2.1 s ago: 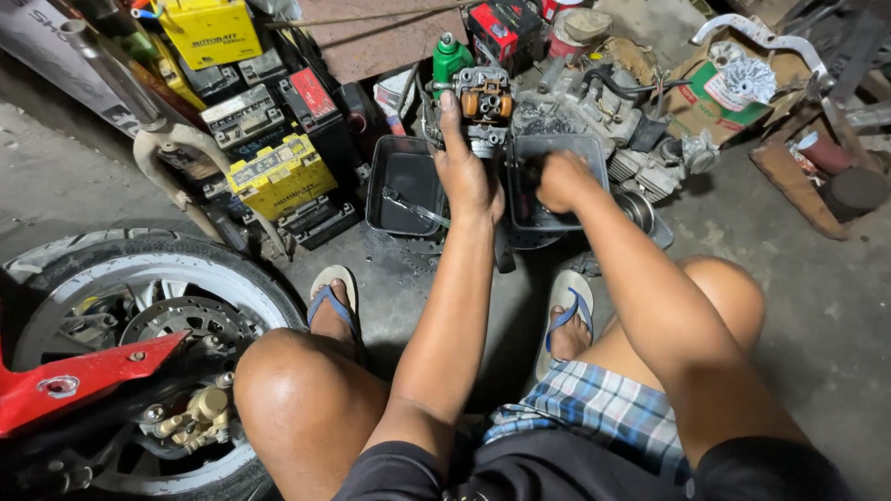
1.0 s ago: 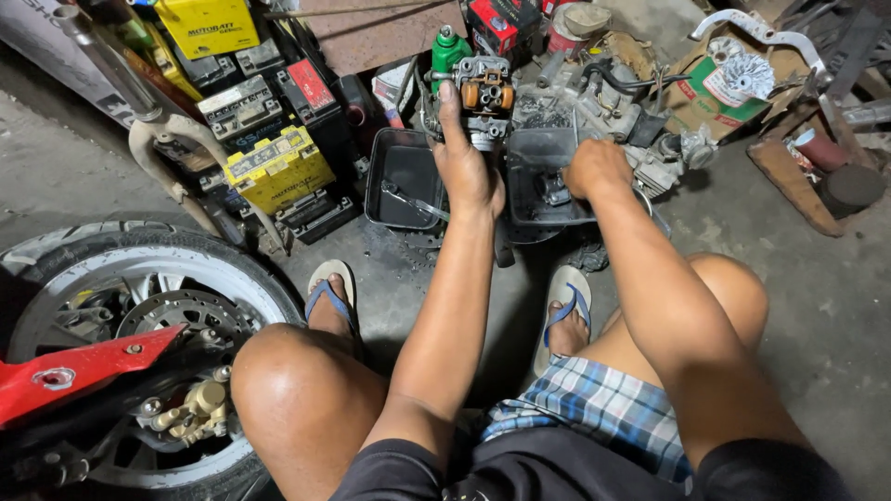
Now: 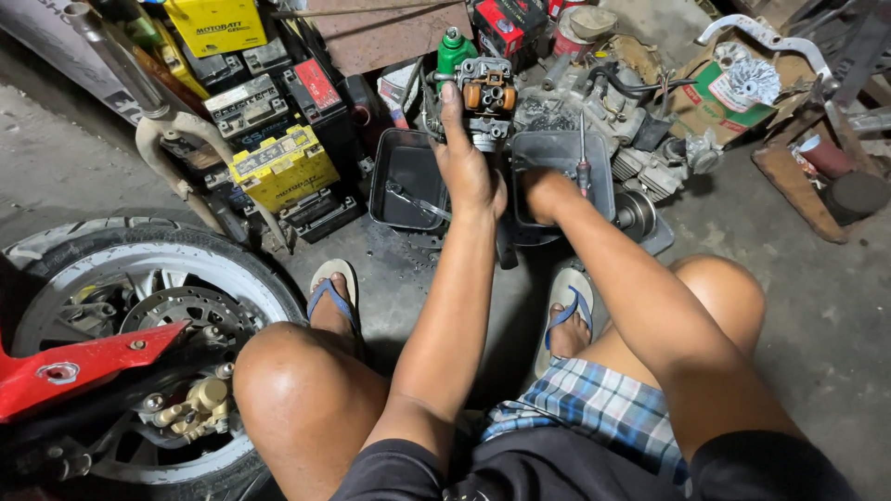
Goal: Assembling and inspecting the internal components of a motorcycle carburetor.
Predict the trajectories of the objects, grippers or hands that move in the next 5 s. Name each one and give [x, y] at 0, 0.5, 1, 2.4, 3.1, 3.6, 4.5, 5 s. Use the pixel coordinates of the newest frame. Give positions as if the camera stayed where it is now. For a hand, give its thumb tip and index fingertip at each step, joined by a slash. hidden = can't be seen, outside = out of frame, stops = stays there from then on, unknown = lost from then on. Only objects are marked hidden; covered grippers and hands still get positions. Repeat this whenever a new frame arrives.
small metal pin: hidden hidden hidden [568, 56] [553, 64] [530, 77] stops
left hand: [447, 93]/[446, 75] [447, 93]/[446, 77] [443, 92]/[446, 78] [445, 91]/[445, 80] [455, 91]/[458, 76] [471, 92]/[443, 84] stops
right hand: [542, 207]/[534, 198] [540, 207]/[533, 202] [545, 207]/[539, 205] [568, 64]/[568, 52] [558, 69]/[578, 37] [532, 80]/[538, 68] stops

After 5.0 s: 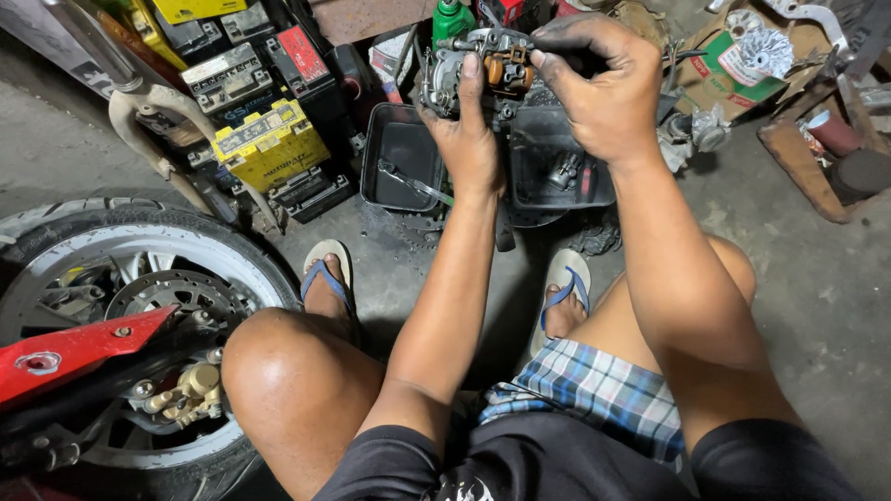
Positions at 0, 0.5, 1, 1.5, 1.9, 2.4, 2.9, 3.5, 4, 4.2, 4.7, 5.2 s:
left hand: [467, 68]/[431, 56] [452, 64]/[440, 55] stops
right hand: [536, 49]/[540, 39] [566, 136]/[553, 109] [553, 145]/[547, 146] [534, 181]/[525, 163] [539, 185]/[527, 173] [542, 191]/[532, 178] [535, 184]/[525, 174] [539, 191]/[530, 174] [538, 188]/[531, 174] [540, 189]/[533, 174] [541, 183]/[529, 162] [533, 180]/[524, 161]

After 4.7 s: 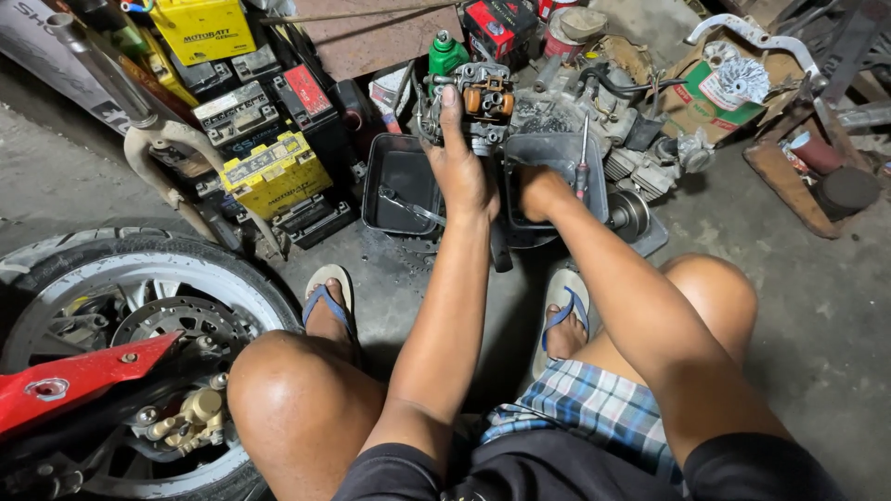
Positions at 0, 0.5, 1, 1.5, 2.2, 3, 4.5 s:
left hand: [446, 98]/[430, 82] [446, 98]/[428, 84] [445, 98]/[429, 83] [442, 97]/[430, 85] [443, 99]/[431, 84] [451, 98]/[449, 91] [456, 99]/[445, 86]
right hand: [536, 205]/[524, 185] [528, 202]/[519, 184] [528, 201]/[522, 188] [524, 199]/[519, 191] [514, 178]/[506, 171] [552, 217]/[556, 216] [559, 74]/[595, 48]

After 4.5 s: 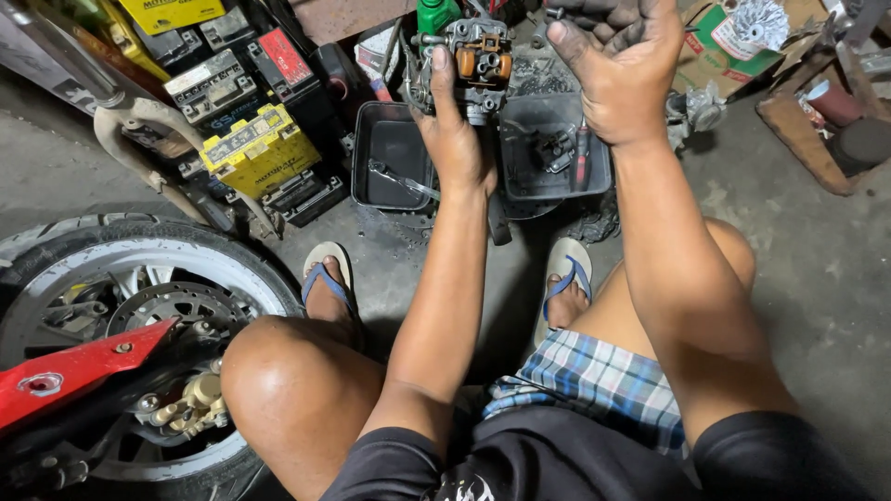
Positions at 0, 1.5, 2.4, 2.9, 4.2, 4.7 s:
right hand: [553, 24]/outside [536, 138]/[527, 136] [563, 8]/[563, 4] [521, 142]/[510, 138] [541, 143]/[544, 124] [546, 140]/[536, 141]

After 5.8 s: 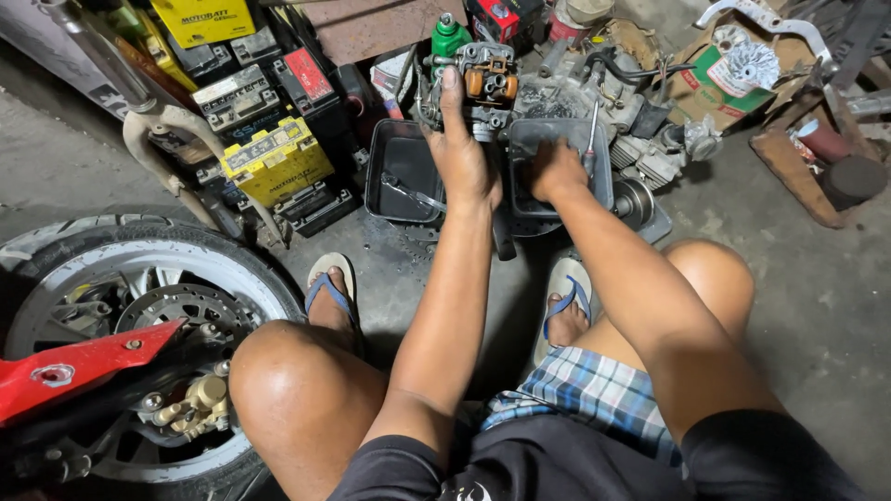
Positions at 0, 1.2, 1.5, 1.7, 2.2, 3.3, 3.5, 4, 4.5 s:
red-handled screwdriver: [590, 153] [590, 153] [590, 153] [590, 153] [590, 153] [609, 132] stops
left hand: [448, 80]/[439, 68] [451, 82]/[454, 69] [455, 82]/[455, 74] [456, 81]/[462, 69] [450, 81]/[445, 67] [447, 81]/[438, 67] [447, 80]/[437, 65] stops
right hand: [543, 189]/[548, 145] [518, 166]/[556, 154] [533, 178]/[548, 165] [529, 173]/[565, 151] [540, 161]/[552, 164] [577, 164]/[571, 173] [578, 164]/[575, 179] [578, 159]/[553, 142] [580, 169]/[570, 178]

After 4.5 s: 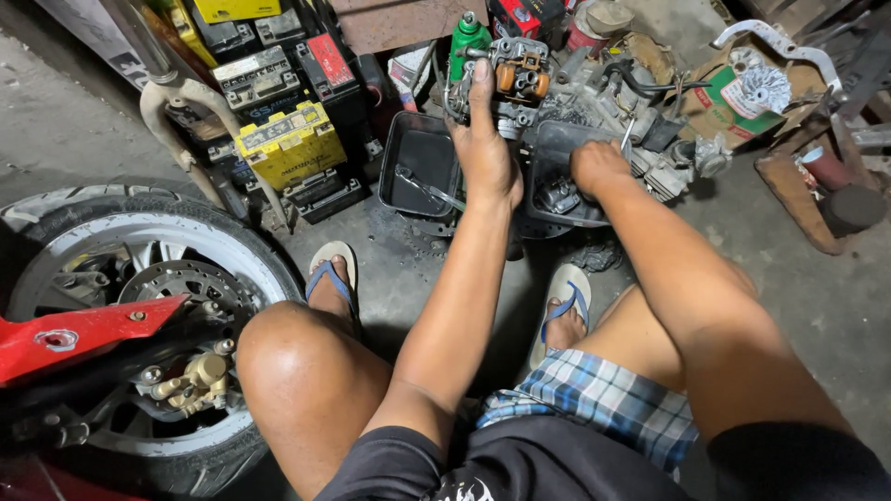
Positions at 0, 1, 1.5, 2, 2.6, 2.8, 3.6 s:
carburetor with orange floats: [510, 85] [546, 133] [548, 83] [523, 73] [503, 78] [496, 75] [492, 73]
red-handled screwdriver: [625, 139] [609, 163] hidden hidden hidden hidden hidden
small metal pin: hidden hidden hidden [559, 49] [534, 52] [528, 48] [538, 43]
left hand: [481, 71]/[462, 57] [538, 121]/[511, 118] [534, 74]/[485, 104] [505, 56]/[501, 53] [486, 61]/[456, 72] [483, 55]/[433, 93] [466, 60]/[481, 52]
right hand: [594, 173]/[583, 181] [539, 157]/[542, 137] [560, 81]/[562, 70] [562, 47]/[589, 10] [533, 61]/[536, 46] [530, 59]/[531, 39] [540, 48]/[543, 36]

